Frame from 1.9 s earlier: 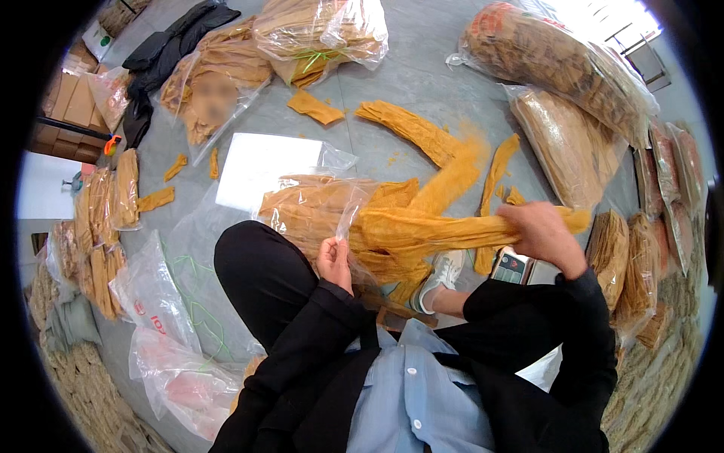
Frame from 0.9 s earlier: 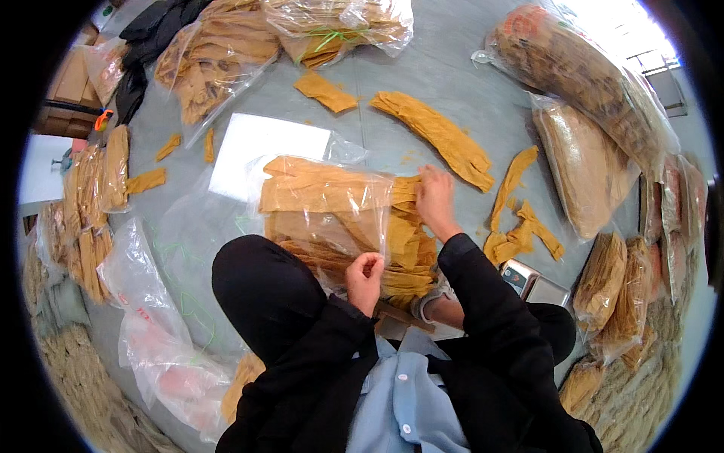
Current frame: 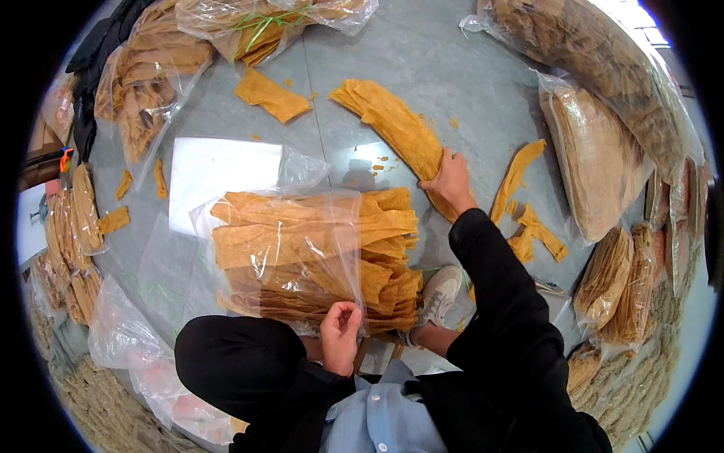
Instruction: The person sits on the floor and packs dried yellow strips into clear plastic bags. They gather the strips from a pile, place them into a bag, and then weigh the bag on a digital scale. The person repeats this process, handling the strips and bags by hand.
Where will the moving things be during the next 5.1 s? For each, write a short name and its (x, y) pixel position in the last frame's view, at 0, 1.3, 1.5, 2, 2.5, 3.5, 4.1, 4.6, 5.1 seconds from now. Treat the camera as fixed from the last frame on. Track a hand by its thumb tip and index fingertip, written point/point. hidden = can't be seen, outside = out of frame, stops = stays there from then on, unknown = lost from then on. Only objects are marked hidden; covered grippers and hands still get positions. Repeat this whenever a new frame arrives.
clear plastic bag of yellow strips: (290, 255) outside outside outside outside (291, 283) (279, 279) (277, 273) (277, 256)
long bundle of dried yellow strips: (402, 134) (333, 363) (324, 363) (332, 360) (362, 373) (461, 321) (385, 314) (339, 305) (352, 286)
left hand: (359, 312)/(358, 312) (339, 367)/(360, 329) (333, 386)/(351, 343) (348, 362)/(348, 322) (358, 364)/(386, 344) (374, 288)/(342, 269) (340, 281)/(338, 289) (337, 290)/(333, 295) (326, 284)/(323, 286)
right hand: (425, 182)/(444, 151) (395, 390)/(399, 382) (391, 384)/(393, 380) (390, 381)/(395, 372) (400, 388)/(403, 381) (502, 344)/(520, 320) (448, 323)/(432, 286) (377, 279)/(378, 265) (393, 302)/(412, 274)

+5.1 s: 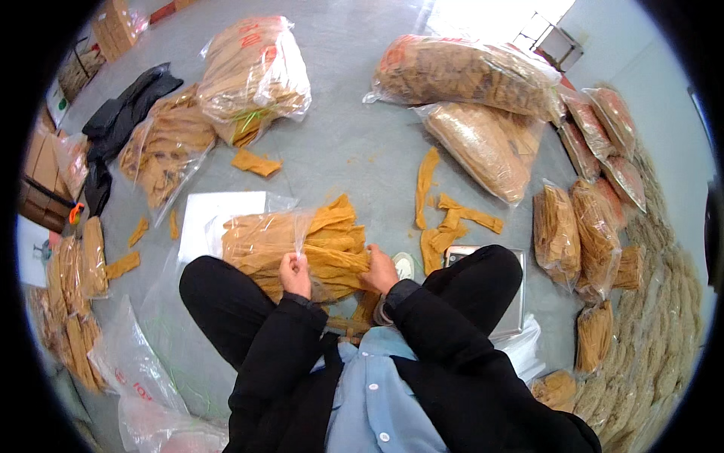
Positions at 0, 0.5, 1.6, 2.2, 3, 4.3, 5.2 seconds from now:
large bag of strips with red print: (256, 75) (256, 75) (262, 87) (264, 83) (305, 78) (309, 108) (309, 108)
green string: (246, 118) (246, 118) (255, 113) (253, 110) (308, 109) (353, 146) (348, 141)
left hand: (304, 256)/(301, 258) (328, 264)/(320, 264) (257, 128)/(253, 112) (255, 101)/(259, 102) (331, 109)/(334, 115) (353, 176)/(356, 175) (338, 170)/(336, 162)
right hand: (358, 274)/(366, 249) (347, 254)/(349, 246) (434, 192)/(435, 179) (433, 188)/(427, 178) (449, 197)/(441, 185) (421, 228)/(410, 207) (407, 227)/(395, 204)

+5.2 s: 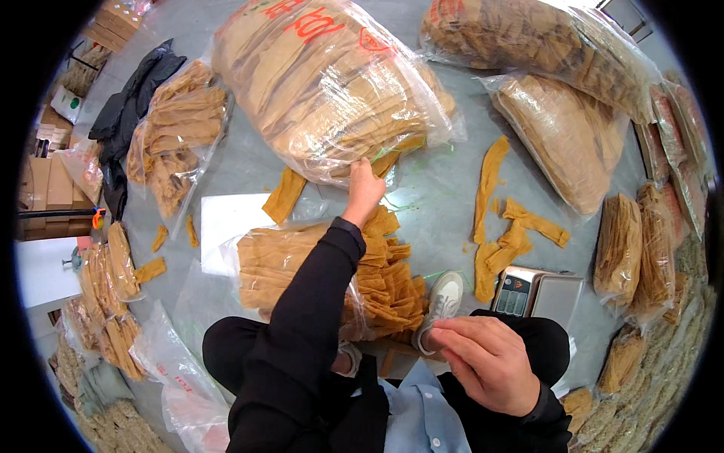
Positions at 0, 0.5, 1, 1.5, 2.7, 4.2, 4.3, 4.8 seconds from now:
green string: (387, 156) (383, 156) (387, 157) (405, 172) hidden hidden hidden hidden
thick bundle of dried yellow strips: hidden hidden hidden hidden (405, 212) (405, 192) (405, 192) (408, 201)
left hand: (378, 175)/(375, 160) (392, 183)/(369, 162) (392, 178)/(391, 175) (429, 196)/(419, 212) (150, 358)/(149, 339) (383, 306)/(356, 271) (383, 306)/(357, 272) (375, 301)/(354, 273)
right hand: (453, 354)/(442, 330) (457, 356)/(450, 332) (461, 354)/(452, 333) (454, 355)/(446, 333) (445, 265)/(436, 244) (409, 195)/(391, 176) (406, 194)/(390, 176) (412, 208)/(398, 195)

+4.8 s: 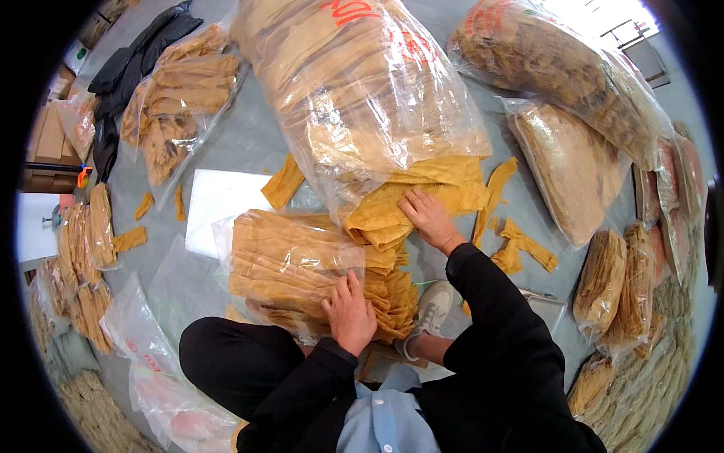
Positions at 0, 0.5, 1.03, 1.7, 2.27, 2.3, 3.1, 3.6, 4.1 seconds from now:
thick bundle of dried yellow strips: (413, 206) (416, 196) (493, 158) (391, 318) (377, 335) (377, 336) (366, 330) (380, 323) (378, 320)
left hand: (368, 304)/(350, 273) (367, 303)/(351, 274) (388, 295)/(339, 253) (342, 311)/(376, 290) (370, 344)/(378, 306) (367, 344)/(377, 308) (378, 369)/(380, 328) (389, 366)/(380, 322) (384, 360)/(372, 316)
right hand: (414, 214)/(403, 199) (414, 202)/(398, 183) (509, 209)/(507, 164) (426, 312)/(406, 297) (394, 377)/(389, 317) (397, 375)/(390, 323) (406, 345)/(393, 315) (376, 388)/(373, 339) (382, 388)/(383, 327)

